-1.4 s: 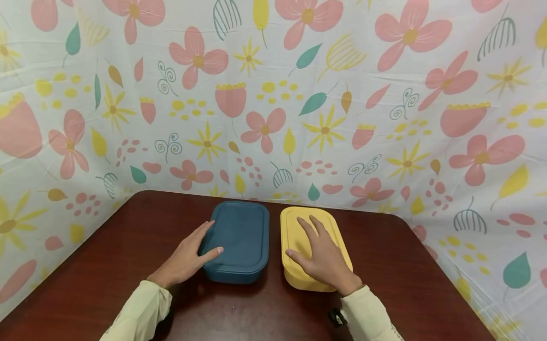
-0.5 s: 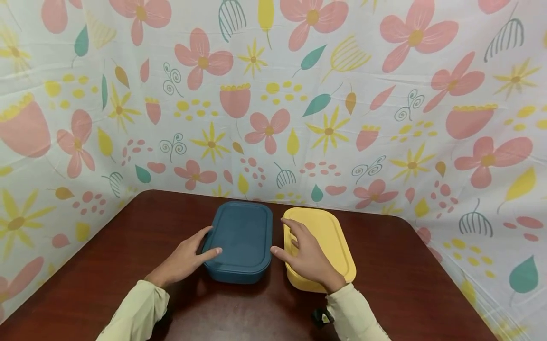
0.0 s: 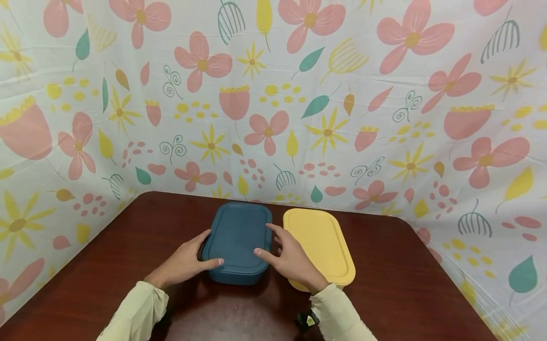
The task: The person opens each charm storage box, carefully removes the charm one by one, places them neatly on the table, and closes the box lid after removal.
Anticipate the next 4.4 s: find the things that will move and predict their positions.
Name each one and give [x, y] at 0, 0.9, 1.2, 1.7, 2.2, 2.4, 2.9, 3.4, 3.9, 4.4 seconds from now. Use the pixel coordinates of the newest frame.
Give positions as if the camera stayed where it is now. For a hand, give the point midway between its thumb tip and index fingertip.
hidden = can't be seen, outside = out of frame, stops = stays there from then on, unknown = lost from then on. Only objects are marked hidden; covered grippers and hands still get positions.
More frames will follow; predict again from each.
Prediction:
blue box lid: [240, 237] [239, 236] [238, 236] [238, 237] [238, 236] [237, 237] [237, 235] [237, 232] [239, 225] [238, 218]
left hand: [225, 242] [225, 249] [224, 249] [224, 249] [223, 250] [223, 250] [223, 248] [223, 242] [223, 231] [221, 224]
right hand: [269, 237] [257, 250] [260, 254] [260, 253] [260, 254] [260, 255] [261, 253] [263, 247] [269, 236] [277, 222]

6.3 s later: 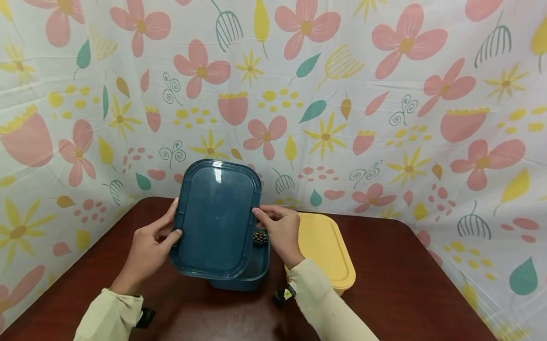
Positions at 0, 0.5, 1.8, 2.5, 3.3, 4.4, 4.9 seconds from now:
blue box lid: [216, 219] [201, 233] [156, 241] [159, 249] stops
left hand: [189, 213] [178, 223] [136, 231] [138, 239] [171, 212] [288, 253] [312, 277]
right hand: [262, 209] [248, 211] [291, 235] [307, 244] [332, 240] [341, 243] [338, 267]

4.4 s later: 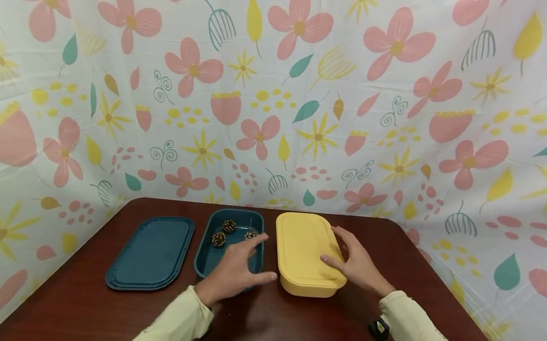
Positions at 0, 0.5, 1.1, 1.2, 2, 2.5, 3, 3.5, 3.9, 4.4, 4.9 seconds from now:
yellow box lid: [309, 248] [308, 248] [309, 247] [309, 247] [311, 245] [313, 240] [312, 237] [314, 235] [314, 232] [312, 228] [315, 218]
left hand: [282, 253] [305, 276] [300, 270] [301, 271] [303, 266] [304, 256] [298, 249] [299, 248] [298, 242] [293, 232] [292, 218]
right hand: [334, 242] [331, 266] [333, 267] [334, 267] [335, 264] [338, 257] [344, 250] [349, 238] [349, 234] [349, 234] [353, 223]

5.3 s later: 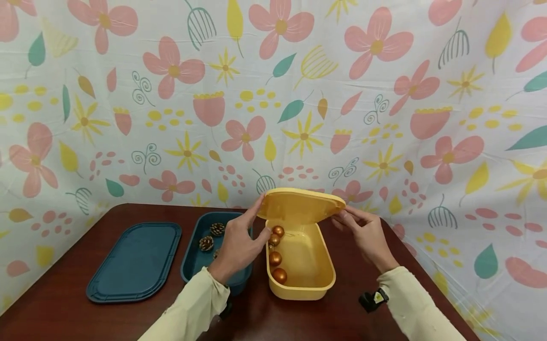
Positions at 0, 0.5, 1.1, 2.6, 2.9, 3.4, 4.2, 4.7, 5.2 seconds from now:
yellow box lid: [301, 206] [303, 209] [300, 250] [369, 245] [387, 259] [378, 262] [372, 260] stops
left hand: [278, 209] [281, 206] [278, 219] [206, 225] [181, 229] [184, 234] [188, 235] [193, 237] [201, 245]
right hand: [346, 208] [352, 197] [343, 210] [395, 225] [408, 234] [398, 240] [396, 234] [383, 224] [326, 224]

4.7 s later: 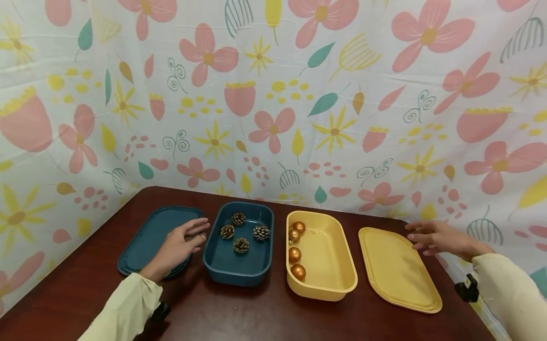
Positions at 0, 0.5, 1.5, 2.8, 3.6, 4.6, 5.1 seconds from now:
pine cone charm: [241, 245] [241, 245] [241, 245] [239, 243] [236, 241] [214, 300] [217, 308]
left hand: [216, 226] [223, 235] [220, 247] [220, 246] unknown
right hand: [415, 232] [352, 227] [259, 225] [246, 242] [243, 241] [220, 300] [221, 309]

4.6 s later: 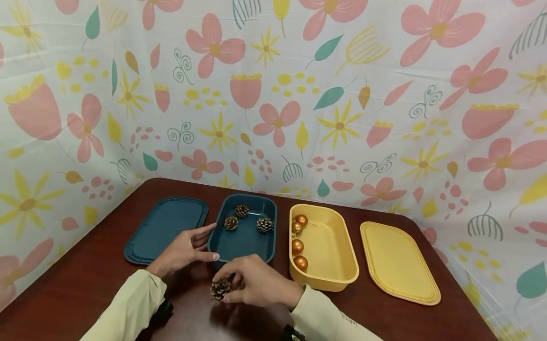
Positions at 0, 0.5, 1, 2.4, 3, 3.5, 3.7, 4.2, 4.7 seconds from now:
right hand: [226, 289] [227, 298] [227, 293] [246, 230] [246, 212] [245, 214] [241, 217] [238, 223] [237, 226]

